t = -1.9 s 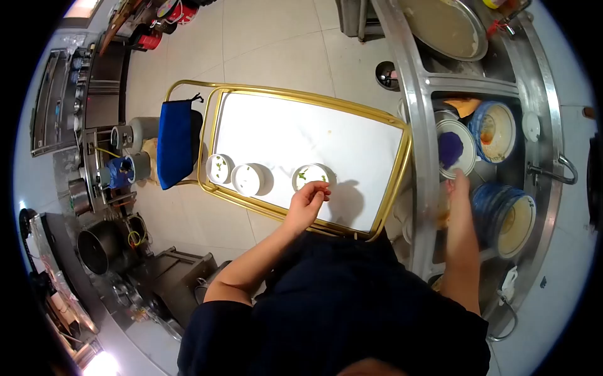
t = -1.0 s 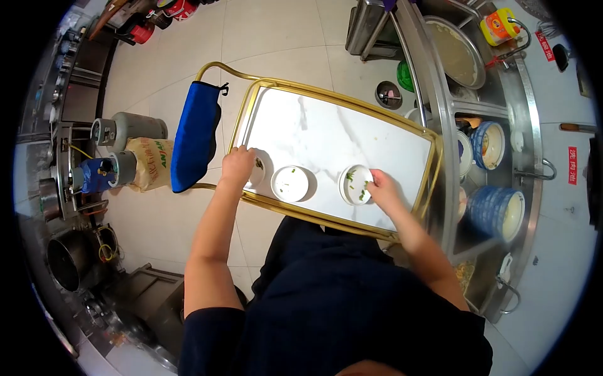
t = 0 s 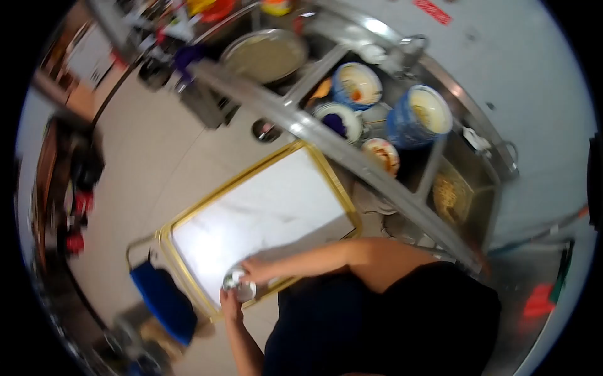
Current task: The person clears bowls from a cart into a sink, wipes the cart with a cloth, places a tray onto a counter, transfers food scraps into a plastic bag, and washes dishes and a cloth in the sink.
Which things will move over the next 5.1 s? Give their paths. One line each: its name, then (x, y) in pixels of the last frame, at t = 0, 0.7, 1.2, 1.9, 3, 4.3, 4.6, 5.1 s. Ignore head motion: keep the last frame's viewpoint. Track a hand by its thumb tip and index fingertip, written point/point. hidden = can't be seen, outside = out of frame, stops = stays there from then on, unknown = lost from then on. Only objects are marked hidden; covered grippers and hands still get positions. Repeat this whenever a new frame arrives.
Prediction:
small white bowl with green scraps: (239, 286) (426, 134) (458, 118) stops
blue and gray cloth: (165, 301) (165, 301) (165, 301) (165, 301) (165, 301) (295, 182) (193, 256) (321, 190)
left hand: (233, 287)/(230, 282) (416, 131)/(404, 129) (401, 153)/(394, 149) (325, 255)/(319, 247) outside (151, 311)/(138, 308) stops
right hand: (240, 281)/(238, 268) (433, 135)/(417, 128) (461, 122)/(456, 122) (466, 126)/(466, 124) (168, 341)/(162, 323) (273, 213)/(279, 197) (199, 280)/(192, 275) (308, 209)/(309, 197)

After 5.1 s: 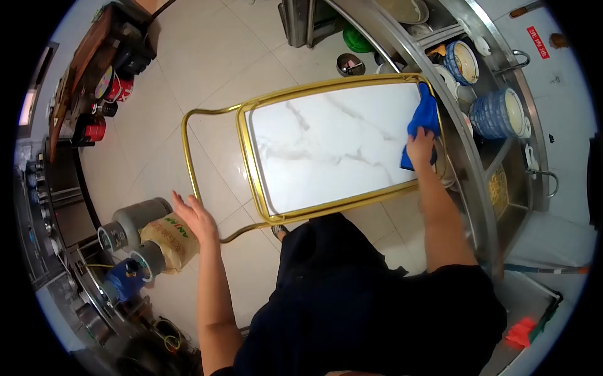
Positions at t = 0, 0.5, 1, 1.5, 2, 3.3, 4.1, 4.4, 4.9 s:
blue and gray cloth: (423, 127) (273, 187) (264, 200) (183, 264) (165, 235) (185, 225) (152, 237) (126, 228) (90, 199)
black plastic tray: hidden hidden (278, 160) (278, 160) (278, 160) (294, 156) (197, 179) (127, 187) (60, 161)
left hand: (190, 197)/(173, 194) (188, 200)/(173, 193) (180, 232)/(163, 218) (166, 269)/(169, 262) (147, 233)/(153, 227) (172, 214)/(179, 214) (139, 229)/(142, 224) (110, 221)/(118, 220) (68, 196)/(78, 184)
right hand: (412, 137)/(417, 127) (290, 209)/(279, 206) (256, 212)/(256, 206) (173, 276)/(163, 267) (184, 178)/(183, 177) (299, 175)/(300, 174) (199, 213)/(195, 216) (143, 222)/(146, 223) (67, 139)/(70, 139)

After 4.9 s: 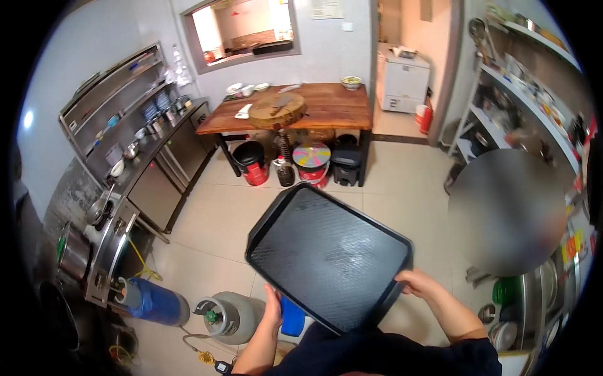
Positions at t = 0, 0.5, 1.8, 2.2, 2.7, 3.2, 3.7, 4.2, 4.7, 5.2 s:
blue and gray cloth: (292, 318) (218, 239) (172, 142) (183, 116) hidden hidden hidden (194, 109) (208, 119) (234, 126)
black plastic tray: (328, 258) (237, 189) (188, 104) (234, 58) (261, 44) (261, 44) (267, 44) (268, 45) (268, 45) hidden
left hand: (267, 284)/(290, 283) (193, 227)/(214, 221) (161, 140)/(170, 139) (177, 110)/(184, 112) (188, 98)/(195, 100) (194, 94)/(200, 97) (196, 94)/(202, 97) (192, 102)/(198, 105) (209, 109)/(212, 114) (241, 111)/(243, 120)
right hand: (397, 277)/(395, 277) (281, 183)/(280, 187) (199, 96)/(199, 98) (230, 60)/(231, 62) (244, 44)/(244, 46) (244, 49)/(245, 45) (247, 52)/(249, 46) (217, 104)/(220, 104) (208, 107)/(213, 107) (226, 127)/(233, 127)

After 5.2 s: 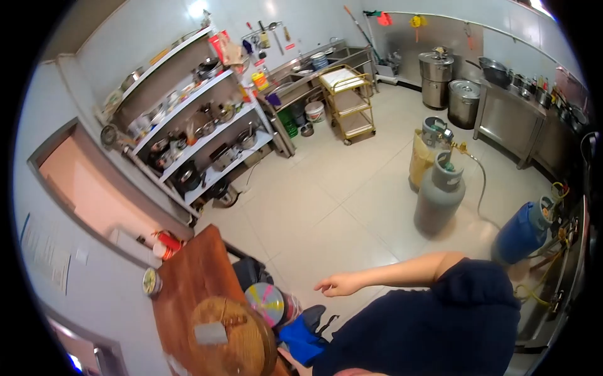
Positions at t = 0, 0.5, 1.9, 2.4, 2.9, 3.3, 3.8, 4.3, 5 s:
gold cart with white marble top: (341, 79) (341, 79) (337, 76) (346, 81) (359, 84) (366, 83) (370, 88) stops
blue and gray cloth: (303, 338) (262, 224) (293, 86) (305, 71) (295, 68) (286, 67) (303, 58) (337, 43) (367, 84)
left hand: (267, 346)/(282, 333) (247, 239)/(262, 234) (285, 97)/(293, 96) (297, 83)/(304, 82) (289, 78)/(296, 77) (279, 78)/(286, 77) (298, 68)/(307, 68) (317, 71)/(323, 75) (324, 73)/(328, 76)
right hand: (323, 296)/(314, 290) (298, 191)/(295, 188) (346, 78)/(344, 76) (367, 75)/(367, 75) (375, 77)/(374, 77) (369, 73)/(368, 72) (314, 67)/(314, 69) (346, 41)/(346, 44) (382, 91)/(385, 94)

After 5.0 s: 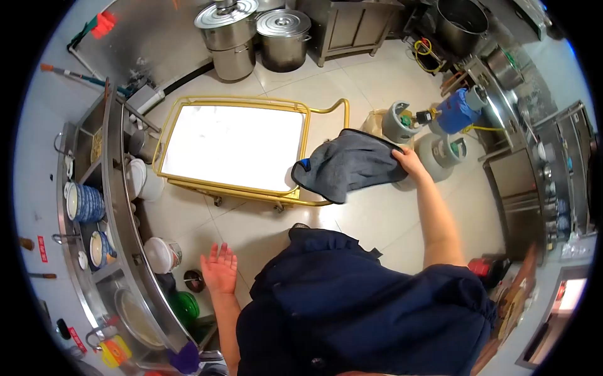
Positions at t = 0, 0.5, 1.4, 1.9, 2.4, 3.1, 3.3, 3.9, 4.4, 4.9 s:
gold cart with white marble top: (233, 148) (233, 148) (226, 142) (201, 121) (178, 100) (167, 92) (159, 98) stops
blue and gray cloth: (347, 165) (324, 160) (330, 142) (289, 124) (232, 126) (200, 132) (191, 137) (191, 119) (191, 119) hidden
purple cloth: (185, 358) (185, 358) (185, 358) (185, 358) (185, 358) (180, 360) (187, 358) (134, 261) (109, 174) (105, 167)
left hand: (202, 255)/(216, 245) (217, 241)/(232, 235) (213, 257)/(220, 250) (180, 279)/(182, 271) (178, 306)/(178, 300) (169, 361)/(166, 370) (176, 358)/(167, 362) (120, 263)/(113, 255) (99, 173)/(96, 166) (100, 178)/(95, 172)
right hand: (393, 152)/(392, 152) (340, 158)/(352, 132) (320, 194)/(322, 178) (263, 177)/(265, 159) (193, 154)/(196, 140) (154, 144)/(164, 138) (146, 152)/(149, 144) (112, 182)/(107, 183) (123, 152)/(121, 151) (116, 159)/(113, 161)

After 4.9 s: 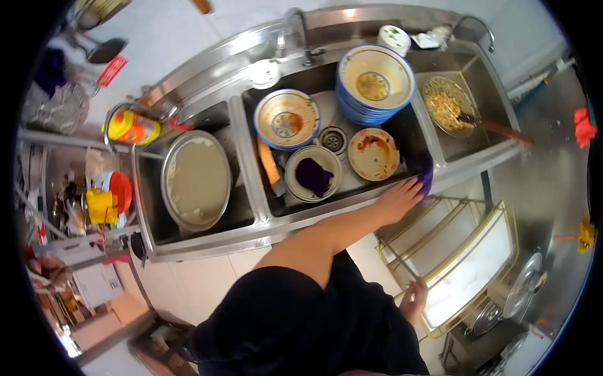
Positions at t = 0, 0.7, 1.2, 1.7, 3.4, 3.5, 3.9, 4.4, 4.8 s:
purple cloth: (424, 177) (204, 239) (168, 247) (164, 249) (160, 254) (159, 254) (159, 256) (160, 254) (163, 252)
dark purple dishcloth: (313, 177) (313, 177) (313, 177) (306, 174) (330, 124) (330, 124) (330, 124) (330, 124) hidden
stack of white plates: (313, 174) (313, 174) (313, 174) (313, 174) (313, 174) (313, 174) (311, 173) (324, 168) (210, 156)
left hand: (407, 206)/(423, 194) (185, 261)/(183, 252) (153, 258)/(145, 246) (165, 255)/(152, 247) (166, 252)/(154, 246) (167, 253)/(154, 247) (166, 252)/(153, 246) stops
right hand: (413, 290)/(413, 284) (306, 281)/(297, 277) (292, 272)/(288, 263) (314, 183)/(317, 172) (379, 158)/(381, 156) (430, 126)/(427, 127) (332, 166)/(342, 157) (350, 173)/(355, 165) (232, 165)/(236, 152)

